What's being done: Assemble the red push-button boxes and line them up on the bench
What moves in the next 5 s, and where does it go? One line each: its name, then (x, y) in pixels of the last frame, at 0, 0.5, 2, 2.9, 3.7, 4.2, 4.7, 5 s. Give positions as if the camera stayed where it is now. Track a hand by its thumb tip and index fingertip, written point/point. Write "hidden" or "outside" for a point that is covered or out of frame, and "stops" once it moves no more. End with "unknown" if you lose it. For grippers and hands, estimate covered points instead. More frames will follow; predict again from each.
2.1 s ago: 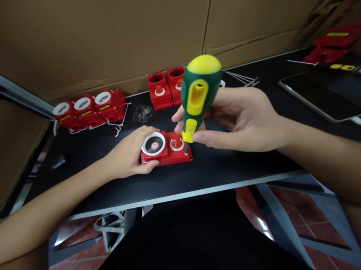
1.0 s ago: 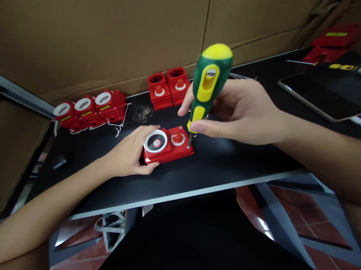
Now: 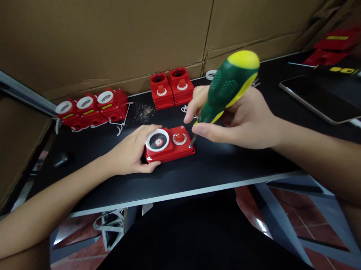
green and yellow screwdriver: (221, 98) (216, 108) (210, 101) (206, 104) (210, 111) (210, 103) (212, 112) (211, 111)
right hand: (187, 139)/(185, 125) (198, 140)/(190, 129) (191, 148)/(193, 120) (198, 146)/(182, 132) (202, 150)/(175, 143) (187, 160)/(188, 132) (210, 150)/(187, 141) (200, 155)/(193, 138)

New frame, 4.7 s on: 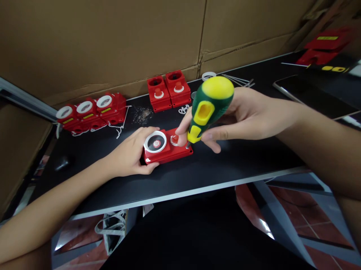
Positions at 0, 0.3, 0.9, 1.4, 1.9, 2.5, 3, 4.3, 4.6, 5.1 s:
green and yellow screwdriver: (205, 114) (204, 113) (208, 107) (208, 111) (195, 110) (197, 104) stops
right hand: (204, 150)/(182, 142) (196, 155)/(188, 139) (186, 159)/(175, 132) (200, 148)/(181, 143) (180, 152)/(188, 130) (195, 134)/(170, 123) (182, 143)/(190, 119) (182, 135)/(193, 111) (182, 130)/(192, 109) (187, 122)/(174, 114)

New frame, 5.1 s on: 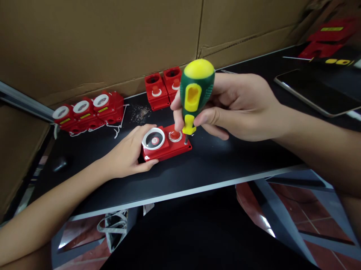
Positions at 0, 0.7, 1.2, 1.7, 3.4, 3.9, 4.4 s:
green and yellow screwdriver: (194, 100) (194, 97) hidden (193, 96) (233, 79) (245, 89) (239, 90)
right hand: (183, 121)/(170, 113) (190, 116)/(172, 95) (195, 120)/(172, 99) (191, 109)/(171, 94) (217, 79)/(229, 71) (224, 90)/(246, 83) (223, 90)/(232, 85)

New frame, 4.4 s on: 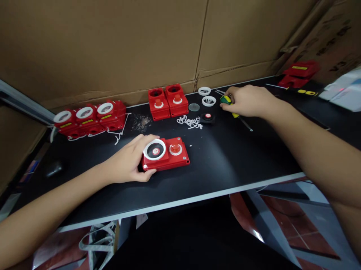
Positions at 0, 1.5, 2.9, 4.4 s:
red push-button box with white ring: (165, 154) (156, 143) stops
white string: hidden hidden (191, 131) (177, 154)
left hand: (153, 168)/(161, 141) (146, 153)/(155, 136) (183, 175)/(176, 168) (179, 176)/(171, 169)
right hand: (218, 107)/(225, 103) (191, 130)/(189, 129) (200, 79)/(210, 90) (192, 148)/(194, 149)

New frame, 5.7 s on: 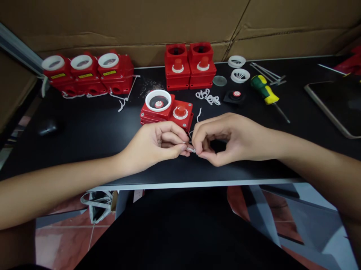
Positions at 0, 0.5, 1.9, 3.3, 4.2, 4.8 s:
small silver screw: (195, 151) (197, 150) (193, 152) (192, 135) (187, 139) (186, 147)
left hand: (195, 156)/(185, 144) (201, 151)/(182, 140) (201, 153)/(184, 136) (187, 148)/(190, 133) (189, 144)/(184, 143) (190, 146)/(178, 151)
right hand: (199, 161)/(199, 159) (198, 156)/(203, 153) (195, 159)/(198, 156) (192, 146)/(199, 140) (188, 148)/(192, 150) (190, 154)/(190, 159)

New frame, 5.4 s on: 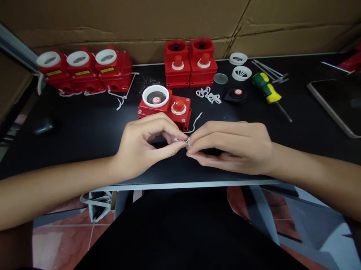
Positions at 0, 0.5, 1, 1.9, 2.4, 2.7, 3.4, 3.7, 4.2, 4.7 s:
white string: (188, 135) (188, 136) (185, 141) (183, 144) (187, 142) (187, 141) (184, 140) (185, 141) (187, 144) (185, 149)
left hand: (188, 144)/(186, 144) (182, 142)/(180, 150) (181, 144)/(167, 159) (182, 145)/(186, 152) (187, 148)/(178, 156) (187, 150)/(178, 157) (187, 148)/(177, 162) (192, 151)/(180, 158) (197, 152)/(186, 142) (198, 151)/(185, 148)
right hand: (191, 154)/(190, 159) (192, 153)/(193, 158) (190, 157)/(190, 158) (190, 154)/(191, 157) (188, 153)/(196, 153) (189, 149)/(190, 145) (185, 153)/(186, 150) (186, 152)/(188, 151) (192, 148)/(194, 155) (192, 150)/(192, 154)

